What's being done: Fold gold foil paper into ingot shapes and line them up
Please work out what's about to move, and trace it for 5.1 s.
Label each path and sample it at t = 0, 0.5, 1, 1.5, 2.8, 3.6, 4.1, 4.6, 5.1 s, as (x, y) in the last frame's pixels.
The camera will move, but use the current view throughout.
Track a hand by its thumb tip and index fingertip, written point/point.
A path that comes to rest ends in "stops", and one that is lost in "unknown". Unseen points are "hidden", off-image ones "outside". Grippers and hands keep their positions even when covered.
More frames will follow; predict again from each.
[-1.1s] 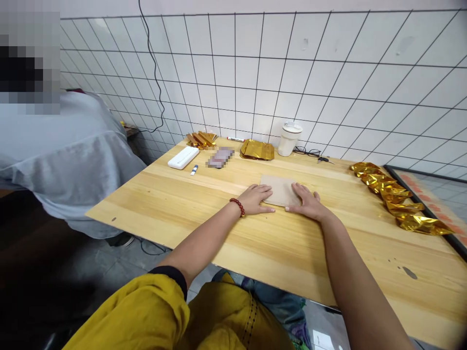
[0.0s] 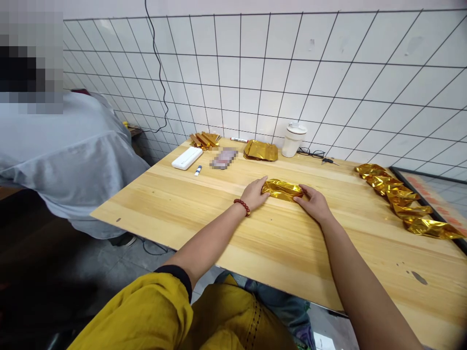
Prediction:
left hand: (269, 193)/(269, 177) (277, 205)/(282, 198) (278, 207)/(284, 198) (279, 208)/(281, 200) unknown
right hand: (294, 196)/(297, 185) (295, 194)/(300, 182) (272, 209)/(276, 190) (283, 202)/(291, 189) (284, 200)/(293, 189) (270, 206)/(274, 191) (277, 201)/(283, 189) (282, 198)/(292, 189) (288, 196)/(299, 188)

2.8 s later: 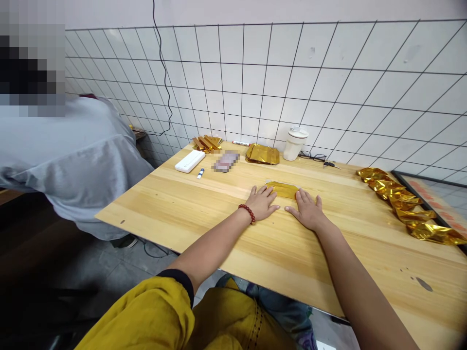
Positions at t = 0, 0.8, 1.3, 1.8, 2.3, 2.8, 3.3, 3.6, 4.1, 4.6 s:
right hand: (286, 204)/(295, 192) (273, 210)/(276, 194) (279, 205)/(285, 193) (284, 201)/(294, 192) (290, 199)/(301, 192) (282, 201)/(291, 185) (270, 210)/(276, 194) (271, 209)/(277, 194) (286, 202)/(296, 193) (286, 202)/(296, 192)

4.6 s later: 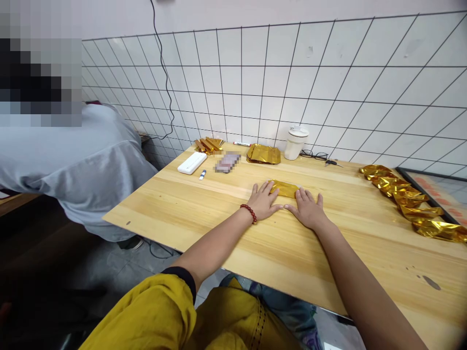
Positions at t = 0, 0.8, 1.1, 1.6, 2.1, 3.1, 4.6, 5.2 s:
left hand: (284, 207)/(280, 191) (283, 205)/(279, 197) (278, 198)/(274, 197) (289, 218)/(290, 201) (288, 213)/(286, 199) (280, 200)/(274, 196) (277, 201)/(274, 195) (286, 210)/(288, 195)

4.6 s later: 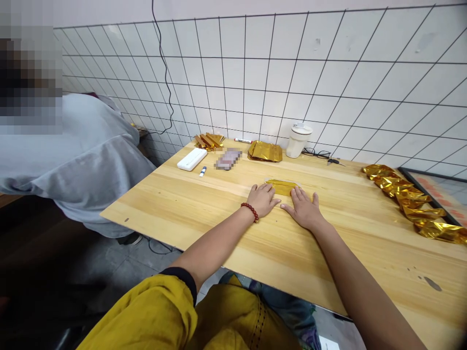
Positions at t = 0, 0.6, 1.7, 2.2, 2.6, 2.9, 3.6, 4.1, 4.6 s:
left hand: (280, 200)/(276, 194) (288, 210)/(290, 194) (280, 198)/(278, 197) (280, 199)/(278, 198) (280, 199)/(277, 199) (280, 200)/(278, 196) (282, 204)/(288, 194) (281, 204)/(284, 196) (282, 205)/(281, 199)
right hand: (284, 201)/(293, 190) (288, 200)/(298, 190) (286, 199)/(297, 190) (289, 198)/(297, 191) (296, 195)/(309, 186) (273, 210)/(276, 191) (273, 211)/(276, 193) (281, 205)/(285, 191) (288, 200)/(294, 191)

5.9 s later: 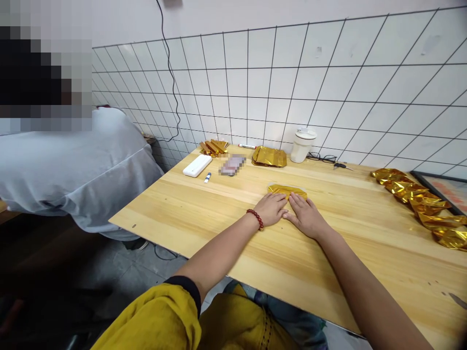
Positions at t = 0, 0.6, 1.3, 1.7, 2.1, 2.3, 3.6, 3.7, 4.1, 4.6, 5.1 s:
right hand: (282, 213)/(288, 198) (298, 204)/(309, 195) (282, 214)/(286, 198) (291, 207)/(302, 196) (297, 202)/(311, 190) (287, 210)/(292, 193) (301, 201)/(315, 192) (297, 202)/(309, 189) (281, 215)/(285, 197) (281, 214)/(286, 198) (294, 205)/(304, 196)

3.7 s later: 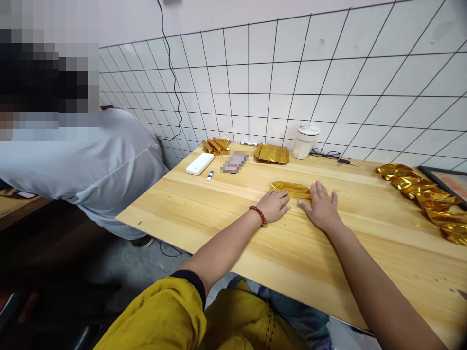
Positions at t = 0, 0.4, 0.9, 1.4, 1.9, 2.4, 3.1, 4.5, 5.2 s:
right hand: (300, 199)/(311, 185) (283, 212)/(287, 194) (283, 211)/(289, 195) (297, 202)/(306, 193) (302, 199)/(314, 192) (284, 214)/(285, 193) (284, 214)/(288, 195) (288, 210)/(291, 189) (288, 212)/(288, 196)

